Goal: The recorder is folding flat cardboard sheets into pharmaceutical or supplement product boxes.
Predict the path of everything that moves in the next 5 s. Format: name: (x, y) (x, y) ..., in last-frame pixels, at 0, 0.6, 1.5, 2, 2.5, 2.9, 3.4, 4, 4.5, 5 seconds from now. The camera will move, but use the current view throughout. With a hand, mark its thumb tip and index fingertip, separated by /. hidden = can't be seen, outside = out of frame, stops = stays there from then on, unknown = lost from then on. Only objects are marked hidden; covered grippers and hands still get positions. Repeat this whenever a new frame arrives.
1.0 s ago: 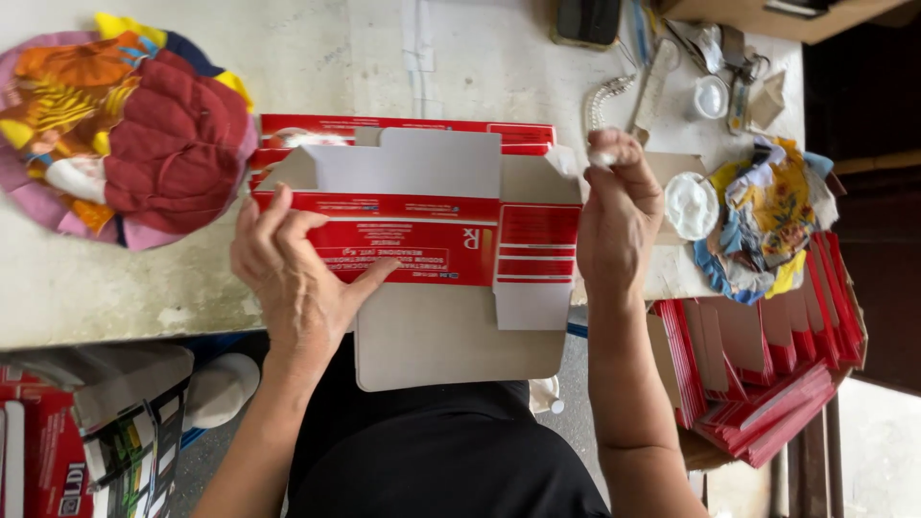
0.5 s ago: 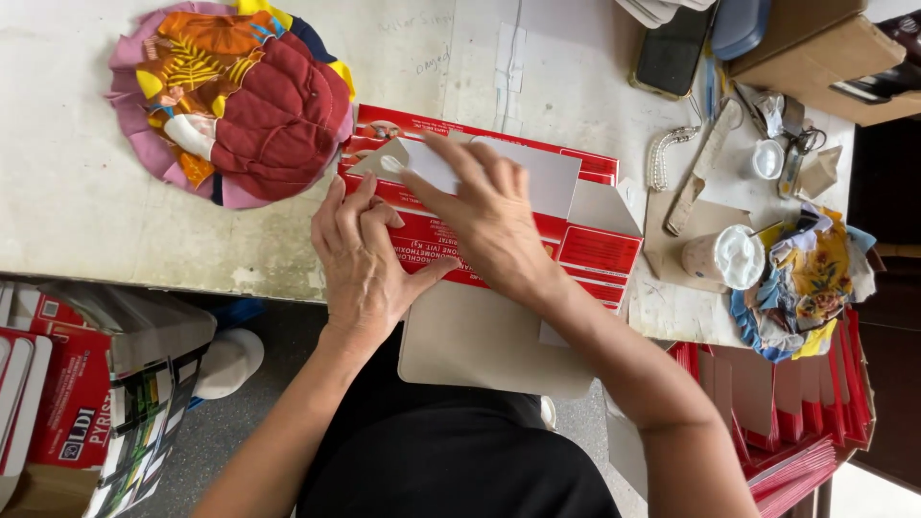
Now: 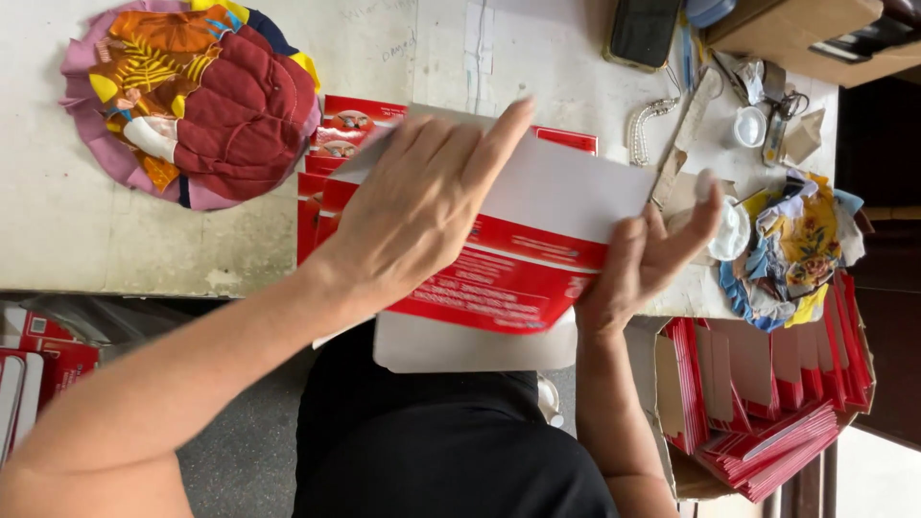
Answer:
red and white cardboard carton: (482, 252) (487, 303) (437, 275) (435, 231) (431, 233) hidden hidden hidden hidden hidden
red and white cardboard carton: hidden hidden hidden hidden (618, 5) (460, 227) (448, 257) (442, 258) (453, 243) (467, 247)
left hand: (474, 163)/(510, 99) (517, 316)/(485, 296) (419, 234)/(404, 233) (473, 221)/(443, 139) (458, 208)/(422, 119) (328, 220)/(349, 220) (320, 207)/(356, 205) (295, 211)/(314, 183) (380, 219)/(341, 144) (435, 268)/(367, 168)
right hand: (608, 217)/(696, 184) (542, 254)/(583, 130) (594, 188)/(641, 143) unknown

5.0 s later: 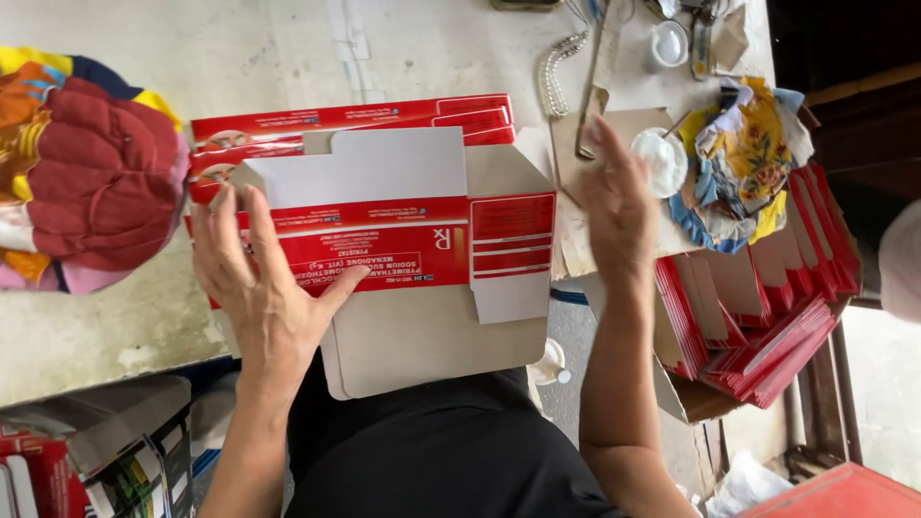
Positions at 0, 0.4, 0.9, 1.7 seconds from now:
left hand: (368, 276)/(251, 196) (369, 278)/(257, 199) (368, 279)/(259, 203) (364, 269)/(269, 245)
right hand: (586, 176)/(601, 126) (703, 179)/(685, 140) (589, 163)/(595, 115) (482, 166)/(457, 130)

